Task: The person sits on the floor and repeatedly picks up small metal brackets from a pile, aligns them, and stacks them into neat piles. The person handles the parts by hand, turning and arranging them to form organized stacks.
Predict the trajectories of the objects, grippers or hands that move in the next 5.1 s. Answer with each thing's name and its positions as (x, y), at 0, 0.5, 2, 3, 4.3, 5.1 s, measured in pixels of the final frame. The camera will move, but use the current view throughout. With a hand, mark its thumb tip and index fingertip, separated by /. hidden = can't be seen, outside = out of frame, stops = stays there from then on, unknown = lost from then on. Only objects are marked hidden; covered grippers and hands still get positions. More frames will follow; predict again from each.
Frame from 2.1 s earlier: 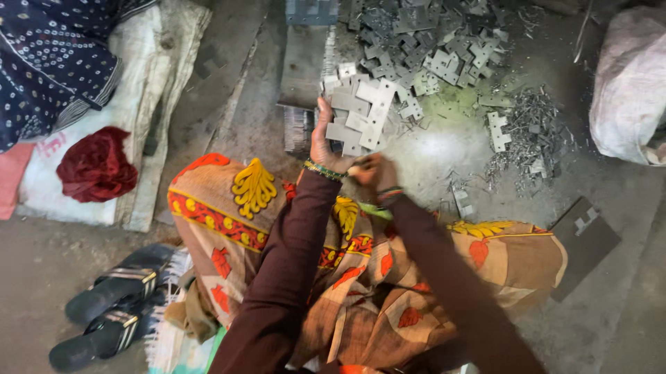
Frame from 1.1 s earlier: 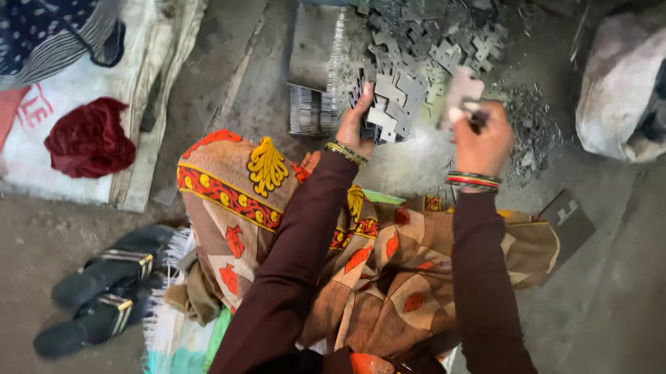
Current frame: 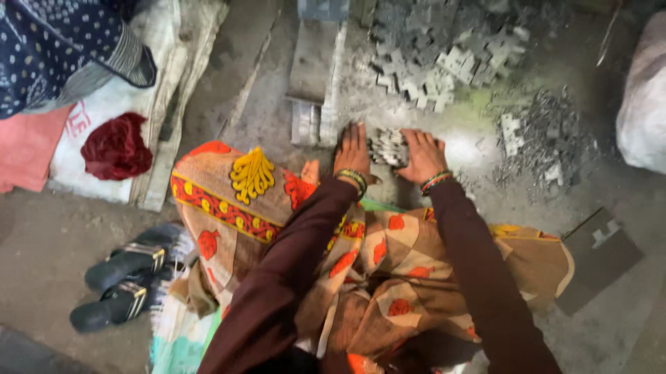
stack of notched metal brackets: (388, 148) (394, 155) (299, 14) (310, 20) (307, 47) (307, 47)
left hand: (379, 182)/(357, 122) (375, 175)/(379, 133) (305, 66)/outside (311, 67)/outside (278, 27)/(276, 29) outside
right hand: (396, 173)/(401, 131) (390, 183)/(427, 141) (318, 62)/outside (312, 63)/(342, 11) (387, 85)/(392, 61) outside

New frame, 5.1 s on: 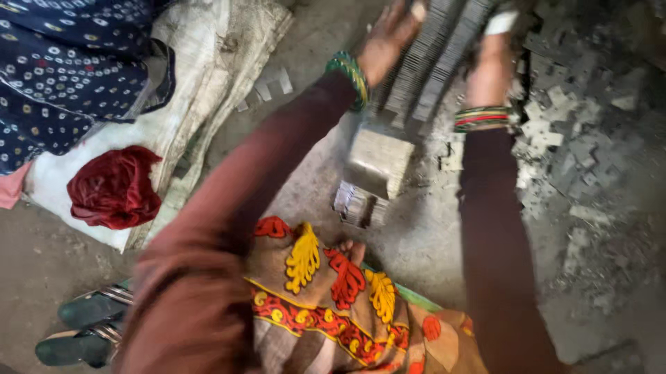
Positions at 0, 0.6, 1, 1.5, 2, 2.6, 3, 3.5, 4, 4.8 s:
small bunch of notched metal brackets: hidden hidden hidden hidden hidden hidden (449, 227) (431, 230) (413, 217) (456, 247)
left hand: (427, 24)/outside (384, 240)/(393, 220) (406, 245)/(404, 240) (401, 256)/(418, 240) outside (462, 312)/(481, 296) (446, 206)/(466, 218) (441, 213)/(452, 215) (431, 200)/(433, 206) (462, 218)/(468, 241)
right hand: (506, 24)/(508, 10) (504, 25)/(526, 8) (510, 47)/(533, 28) (484, 169)/(499, 144) (473, 208)/(467, 193) (521, 240)/(537, 230) (493, 244)/(517, 223) (506, 274)/(517, 258) (483, 271)/(493, 257) (507, 218)/(509, 195)

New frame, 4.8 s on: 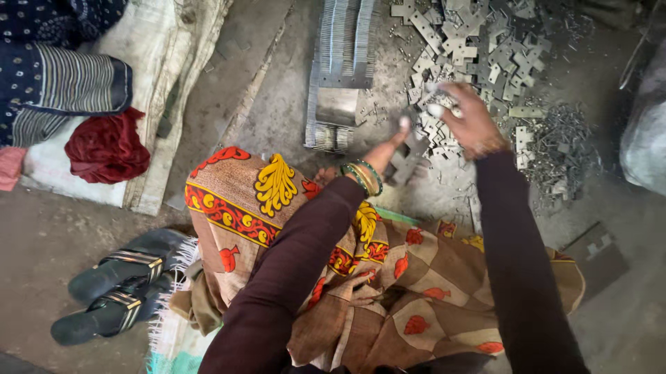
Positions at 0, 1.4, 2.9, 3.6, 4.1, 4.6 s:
small bunch of notched metal brackets: (406, 156) (398, 149) (403, 167) (396, 163) (396, 160) (409, 174)
left hand: (404, 125)/(417, 151) (391, 124)/(412, 137) (412, 132)/(421, 152) (407, 145)/(413, 149) (412, 141)/(414, 153) (417, 140)/(424, 164)
right hand: (441, 120)/(437, 98) (453, 136)/(450, 116) (437, 202)/(458, 185) (453, 185)/(453, 166) (473, 168)/(485, 157) (448, 207)/(468, 194)

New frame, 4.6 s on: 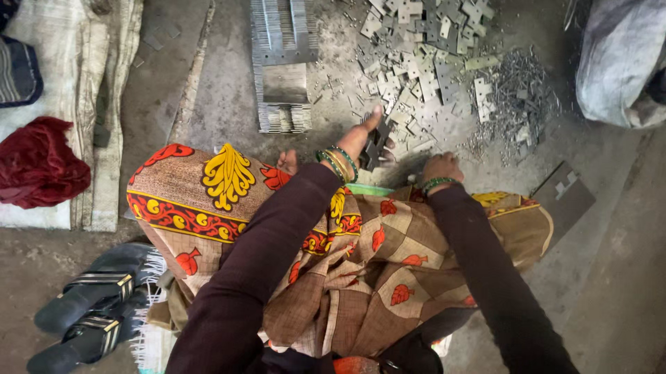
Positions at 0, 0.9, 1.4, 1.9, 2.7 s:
small bunch of notched metal brackets: (375, 141) (372, 133) (355, 113) (357, 118) (365, 123)
left hand: (375, 104)/(389, 128) (370, 97)/(386, 117) (334, 85)/(370, 92) (361, 92)/(374, 106) (367, 93)/(384, 109)
right hand: (424, 169)/(442, 153) (432, 156)/(439, 137) (400, 130)/(408, 108) (426, 110)/(432, 102) (425, 119)/(439, 94)

